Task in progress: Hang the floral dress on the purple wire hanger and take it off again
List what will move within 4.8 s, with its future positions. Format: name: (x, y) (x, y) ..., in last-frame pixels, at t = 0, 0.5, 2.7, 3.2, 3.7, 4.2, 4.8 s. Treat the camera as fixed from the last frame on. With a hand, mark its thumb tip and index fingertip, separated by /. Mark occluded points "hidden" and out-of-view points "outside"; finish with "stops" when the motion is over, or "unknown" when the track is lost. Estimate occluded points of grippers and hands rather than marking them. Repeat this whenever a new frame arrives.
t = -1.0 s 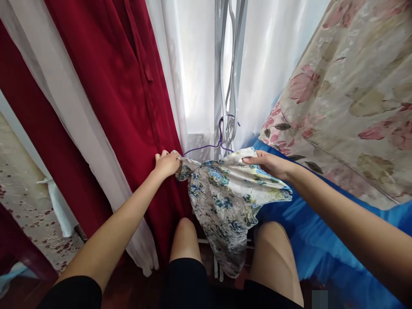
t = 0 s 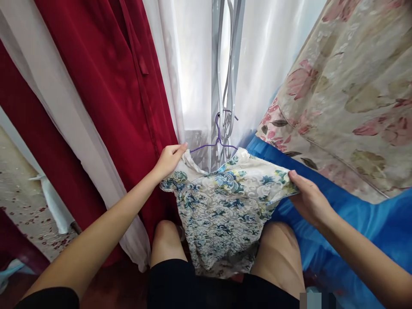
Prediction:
white dress with blue floral print: (222, 206) (221, 203) (217, 206) (215, 206) (226, 207) (232, 200) (232, 207)
purple wire hanger: (218, 154) (191, 145) (236, 163) (238, 159) stops
left hand: (189, 146)/(182, 159) (179, 141)/(174, 152) unknown
right hand: (289, 170)/(281, 179) (266, 162)/(259, 182) (236, 227)/(232, 237) (231, 224)/(231, 232) (236, 231)/(242, 245) (241, 214)/(247, 232) (240, 169)/(242, 179)

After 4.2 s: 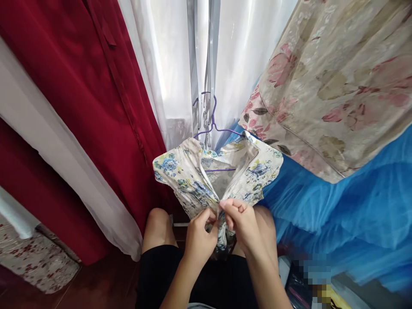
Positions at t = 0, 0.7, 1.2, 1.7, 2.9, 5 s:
white dress with blue floral print: (212, 189) (209, 195) (208, 184) (225, 190) (237, 247) (210, 192)
left hand: (218, 222)/(219, 227) (203, 170)/(205, 157) (156, 126)/(159, 133) (178, 189)/(180, 191) unknown
right hand: (219, 201)/(225, 217) (217, 157)/(219, 167) (212, 176)/(219, 184) (240, 199)/(242, 208) (249, 225)/(264, 231) (262, 152)/(251, 154)

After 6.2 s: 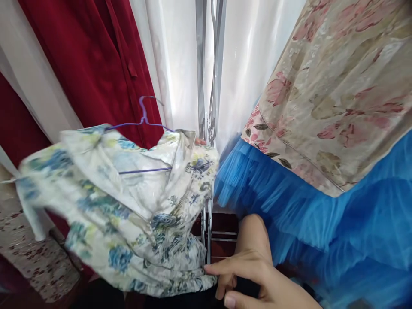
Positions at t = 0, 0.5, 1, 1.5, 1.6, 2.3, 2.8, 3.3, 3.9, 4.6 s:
white dress with blue floral print: hidden (190, 222) (190, 210) (196, 207) (196, 205) (197, 200) (201, 198) (198, 195) (212, 216) (228, 253)
right hand: (227, 303)/(209, 269) (225, 251)/(214, 254) (212, 224)/(211, 230) (214, 229)/(221, 244) (207, 232)/(213, 245) (200, 181)/(202, 189) (202, 172)/(203, 179) (201, 176)/(204, 182) (227, 208)/(228, 218) (225, 255)/(214, 236)

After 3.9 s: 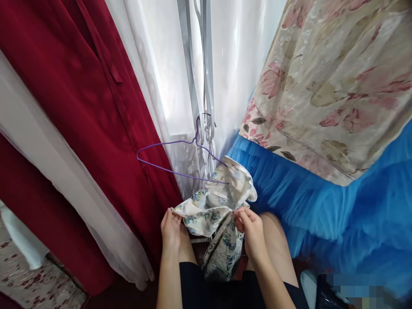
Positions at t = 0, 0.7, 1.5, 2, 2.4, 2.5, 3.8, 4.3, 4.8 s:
white dress with blue floral print: (219, 219) (241, 260) (254, 220) (221, 215) (216, 220) (216, 219) (207, 198) (218, 206) (220, 201)
purple wire hanger: (192, 158) (192, 158) (192, 158) (192, 158) (196, 161) (195, 160) (198, 156) (202, 158) (203, 148)
left hand: (172, 203)/(173, 211) (238, 231)/(234, 209) (231, 240)/(235, 238) (196, 218)/(205, 214) (182, 215)/(177, 225) (179, 217)/(173, 222) (171, 146)/(171, 145) (180, 160)/(178, 159) (186, 155)/(183, 165)
right hand: (234, 209)/(236, 220) (239, 263)/(225, 242) (261, 168)/(274, 173) (223, 150)/(225, 156) (230, 158)/(230, 162) (231, 159)/(234, 163) unknown

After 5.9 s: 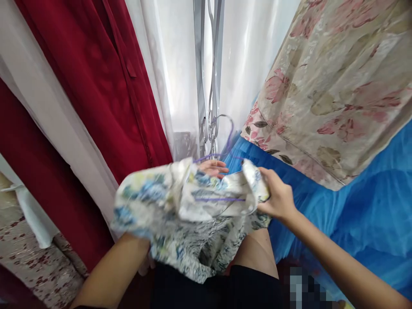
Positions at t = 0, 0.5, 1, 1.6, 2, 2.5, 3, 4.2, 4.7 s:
white dress with blue floral print: (196, 215) (205, 196) (216, 208) (220, 202) (225, 193) (219, 194) (220, 192) (234, 235) (247, 269)
purple wire hanger: (218, 176) (220, 154) (221, 161) (219, 157) stops
right hand: (248, 196)/(253, 169) (253, 179)/(252, 147) (265, 213)/(279, 206) (225, 224)/(224, 238) (228, 200)/(226, 213) (227, 150)/(224, 159) (224, 166)/(226, 176) unknown

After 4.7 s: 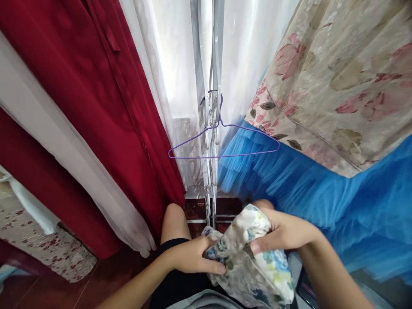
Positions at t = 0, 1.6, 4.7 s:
white dress with blue floral print: (248, 257) (208, 193) (199, 199)
purple wire hanger: (222, 139) (222, 142) (206, 142)
left hand: (224, 263)/(228, 263) (186, 145)/(187, 138) (189, 229)/(193, 216)
right hand: (252, 252)/(244, 250) (246, 169)/(240, 153) (231, 224)/(224, 236)

